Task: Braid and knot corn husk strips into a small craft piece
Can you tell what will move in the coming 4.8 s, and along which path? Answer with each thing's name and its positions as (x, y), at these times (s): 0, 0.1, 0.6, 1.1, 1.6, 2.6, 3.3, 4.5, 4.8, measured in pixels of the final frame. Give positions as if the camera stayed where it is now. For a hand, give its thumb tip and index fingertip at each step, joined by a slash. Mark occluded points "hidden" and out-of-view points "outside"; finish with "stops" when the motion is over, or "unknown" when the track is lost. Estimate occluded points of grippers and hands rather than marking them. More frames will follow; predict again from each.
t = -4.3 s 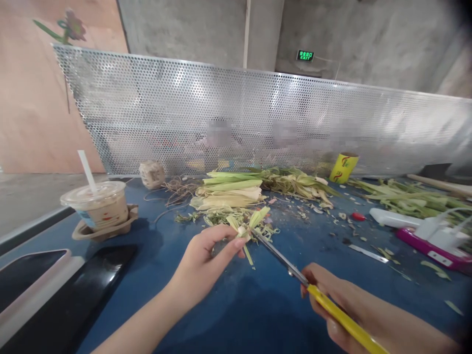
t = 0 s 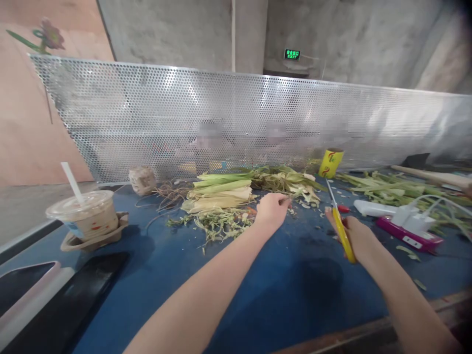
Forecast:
scissors with red and yellow handles: hidden (334, 217) (256, 206) (258, 214) (263, 217) (250, 248) (252, 252) (257, 246) (258, 246)
braided corn husk craft piece: hidden hidden (230, 226) (231, 229) (235, 237) (223, 235) (224, 238) (221, 236) (224, 240)
left hand: (292, 202)/(289, 199) (279, 206)/(277, 206) (225, 228)/(232, 220) (225, 238)/(228, 236) (225, 233)/(224, 234) (215, 238)/(217, 244) (216, 237)/(215, 250) (215, 239)/(217, 255) (216, 241)/(220, 257)

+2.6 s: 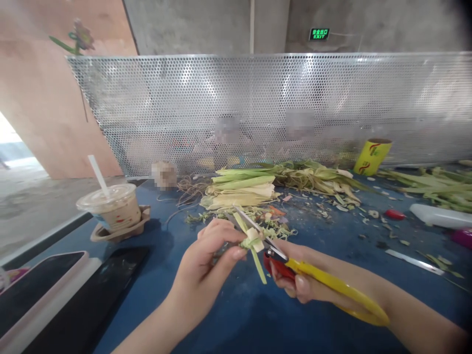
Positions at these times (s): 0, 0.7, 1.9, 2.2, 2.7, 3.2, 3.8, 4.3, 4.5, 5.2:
scissors with red and yellow handles: (291, 264) (291, 267) (299, 261) (300, 260) (299, 257) (320, 206) (301, 253) stops
braided corn husk craft piece: (253, 242) (254, 246) (250, 244) (254, 249) (253, 245) (242, 228) (224, 215) (223, 214) stops
left hand: (243, 246)/(246, 253) (245, 245)/(243, 260) (243, 247)/(246, 268) (245, 250)/(250, 271) (246, 246)/(250, 267) (238, 235)/(240, 246) (224, 225)/(225, 222) (223, 223)/(219, 218) (224, 223)/(218, 218) (225, 223)/(221, 220)
right hand: (293, 283)/(276, 279) (292, 282)/(272, 278) (303, 274)/(299, 280) (306, 272)/(297, 281) (303, 265)/(295, 273) (310, 207)/(313, 238) (308, 264)/(307, 275) (310, 264)/(308, 276) (308, 262)/(307, 276) (304, 262)/(306, 275)

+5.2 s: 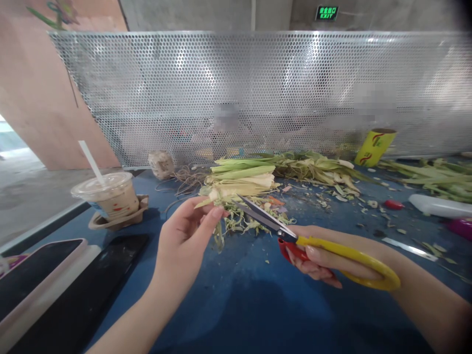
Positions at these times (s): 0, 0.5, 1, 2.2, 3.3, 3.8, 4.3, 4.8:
scissors with red and yellow handles: (298, 240) (297, 241) (298, 240) (300, 243) (301, 242) (302, 241) (305, 242) (315, 235)
left hand: (222, 210)/(219, 207) (226, 210)/(224, 212) (226, 213)/(227, 213) (224, 214)/(225, 214) (222, 212)/(221, 211) (221, 212)/(220, 208) (222, 210)/(221, 207) (220, 202)/(223, 202)
right hand: (303, 247)/(303, 261) (300, 247)/(298, 264) (295, 242)/(297, 262) (298, 256)/(303, 267) (298, 252)/(307, 264) (297, 249)/(307, 267) (300, 250)/(319, 269) (328, 240)/(322, 272)

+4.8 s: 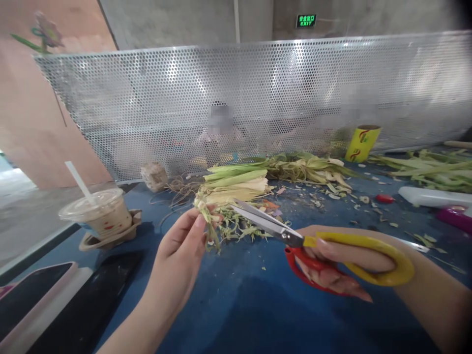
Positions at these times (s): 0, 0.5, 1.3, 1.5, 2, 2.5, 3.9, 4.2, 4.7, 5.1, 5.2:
scissors with red and yellow handles: (304, 241) (306, 260) (306, 257) (304, 256) (303, 255) (303, 255) (270, 264) stops
braided corn husk craft piece: (204, 210) (207, 213) (210, 217) (211, 218) (213, 218) (217, 221) (220, 218) (235, 223) (249, 234) (254, 222) (254, 222)
left hand: (209, 216)/(213, 214) (209, 226)/(214, 219) (210, 227)/(213, 222) (214, 229)/(214, 222) (215, 230)/(215, 227) (217, 232)/(219, 224) (222, 225)/(214, 219) (231, 234)/(227, 228) (239, 238)/(245, 242) (234, 248)/(239, 213) (237, 246)/(241, 211)
right hand: (314, 247)/(315, 279) (315, 272)/(319, 295) (318, 270)/(322, 291) (313, 265)/(320, 288) (311, 265)/(320, 285) (310, 260)/(321, 286) (285, 265)/(280, 256) (258, 236)/(248, 218) (262, 229)/(262, 237) (264, 216)/(268, 224) (264, 221)/(266, 227)

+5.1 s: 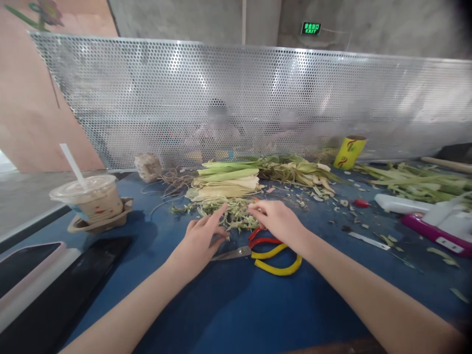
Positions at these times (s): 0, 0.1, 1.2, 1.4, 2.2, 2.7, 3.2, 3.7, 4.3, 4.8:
small thin husk scrap: hidden hidden hidden (213, 227) (220, 225) (225, 220) hidden hidden hidden hidden
left hand: (220, 237)/(227, 206) (223, 236)/(230, 203) (198, 224)/(213, 202) (202, 229)/(219, 206) (214, 223)/(216, 207) (223, 221)/(216, 188) (214, 221)/(206, 202) (216, 227)/(212, 217) (137, 209)/(144, 201) (154, 214)/(153, 206)
right hand: (250, 210)/(253, 218) (250, 215)/(251, 220) (235, 236)/(220, 228) (229, 233)/(212, 228) (227, 224)/(224, 207) (225, 218)/(225, 211) (339, 174)/(336, 170) (275, 197)/(268, 196) (273, 227)/(271, 225) (286, 247)/(271, 248)

